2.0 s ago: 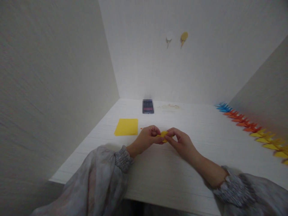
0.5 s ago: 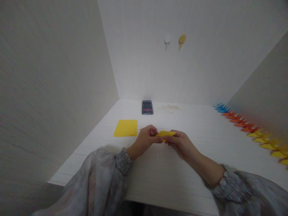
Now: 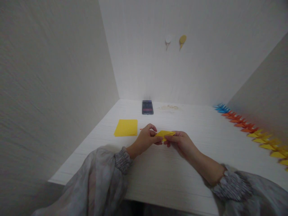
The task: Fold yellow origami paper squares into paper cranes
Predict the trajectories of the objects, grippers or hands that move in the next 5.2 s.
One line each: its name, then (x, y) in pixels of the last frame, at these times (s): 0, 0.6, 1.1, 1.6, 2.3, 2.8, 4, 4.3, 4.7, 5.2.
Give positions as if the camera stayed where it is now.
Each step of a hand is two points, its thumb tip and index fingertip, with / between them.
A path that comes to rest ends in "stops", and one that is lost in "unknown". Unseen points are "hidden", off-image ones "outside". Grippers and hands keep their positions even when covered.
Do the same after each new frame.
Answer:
partly folded yellow paper crane: (165, 134) (164, 134) (165, 134) (166, 135) (164, 136) (162, 140) (163, 140) (158, 145) stops
left hand: (164, 138)/(156, 131) (163, 136)/(153, 129) (165, 137)/(153, 130) (163, 140)/(156, 131) (165, 140)/(161, 132) (164, 140)/(160, 136) (163, 140)/(159, 127) (162, 144)/(159, 136) (158, 142)/(159, 139) (156, 144)/(160, 145)
right hand: (165, 136)/(164, 138) (167, 135)/(168, 140) (165, 136)/(167, 141) (167, 136)/(167, 137) (166, 135)/(166, 134) (164, 138)/(164, 139) (166, 144)/(164, 144) (161, 147)/(159, 148) stops

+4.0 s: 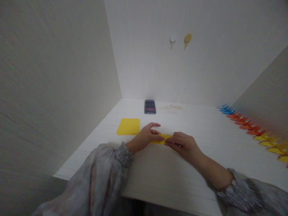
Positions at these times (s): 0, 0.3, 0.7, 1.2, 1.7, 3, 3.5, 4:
partly folded yellow paper crane: (164, 139) (159, 144) (158, 143) (159, 144) (159, 143) (158, 143) (159, 143) (161, 143)
left hand: (164, 139)/(160, 126) (163, 143)/(160, 135) (159, 141)/(160, 138) (157, 143)/(161, 144) (157, 143)/(158, 144) (156, 143)/(157, 140) (155, 142)/(156, 145) (158, 142)/(158, 146)
right hand: (167, 143)/(165, 143) (162, 146)/(160, 147) (161, 146)/(159, 145) (162, 145)/(159, 146) (162, 141)/(161, 144) (162, 143)/(163, 144) (163, 144)/(164, 144) (166, 144)/(164, 141)

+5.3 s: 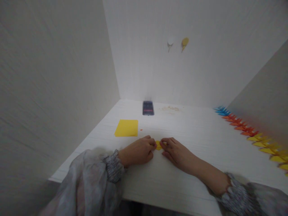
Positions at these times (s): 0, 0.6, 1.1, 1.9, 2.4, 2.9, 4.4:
left hand: (151, 152)/(155, 154) (151, 153)/(156, 150) (153, 150)/(154, 150) (160, 151)/(161, 143) (160, 141)/(160, 143) (162, 148)/(159, 144) (158, 149)/(160, 150)
right hand: (163, 152)/(158, 144) (167, 154)/(160, 145) (161, 155)/(157, 146) (163, 144)/(160, 145) (163, 140)/(162, 141) (164, 143)/(162, 144) (162, 149)/(160, 150)

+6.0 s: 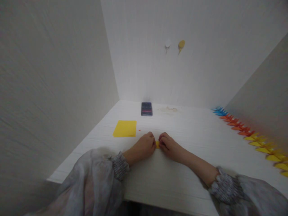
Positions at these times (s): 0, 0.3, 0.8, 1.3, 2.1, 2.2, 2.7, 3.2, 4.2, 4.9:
left hand: (155, 143)/(155, 147) (155, 143)/(155, 146) (154, 143)/(156, 145) (158, 146)/(156, 143) (154, 146)/(155, 143) (154, 146)/(155, 142) (154, 146)/(158, 145) (157, 149)/(158, 149) (157, 148)/(161, 149) (159, 149)/(159, 149)
right hand: (161, 144)/(160, 146) (161, 144)/(159, 146) (161, 143)/(159, 145) (161, 144)/(160, 145) (164, 147)/(161, 143) (165, 147)/(162, 143) (164, 145)/(160, 145) (164, 149)/(162, 152) (160, 149)/(159, 150) (160, 146)/(160, 149)

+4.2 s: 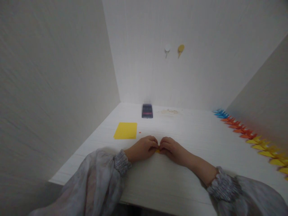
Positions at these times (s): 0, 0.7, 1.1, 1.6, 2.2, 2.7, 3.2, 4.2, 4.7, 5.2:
left hand: (157, 150)/(161, 150) (159, 150)/(159, 150) (158, 150)/(157, 149) (157, 149)/(157, 149) (157, 148)/(158, 149) (159, 150)/(157, 147) (156, 150)/(157, 147) (158, 149)/(157, 147) (160, 149)/(158, 142) (158, 149)/(158, 142)
right hand: (160, 151)/(159, 152) (160, 147)/(160, 150) (160, 147)/(160, 149) (163, 148)/(161, 149) (162, 148)/(162, 149) (162, 147)/(160, 146) (163, 149)/(160, 146) (167, 149)/(159, 143) (160, 146)/(159, 144) (164, 145)/(159, 143)

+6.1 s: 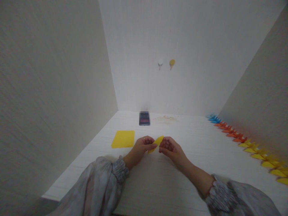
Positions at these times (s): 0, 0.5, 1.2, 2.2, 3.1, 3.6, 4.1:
left hand: (158, 145)/(154, 143) (158, 144)/(154, 144) (157, 145)/(157, 145) (158, 147)/(157, 148) stops
right hand: (160, 148)/(161, 142) (159, 145)/(159, 146) (161, 143)/(160, 143) (159, 146)/(160, 147) stops

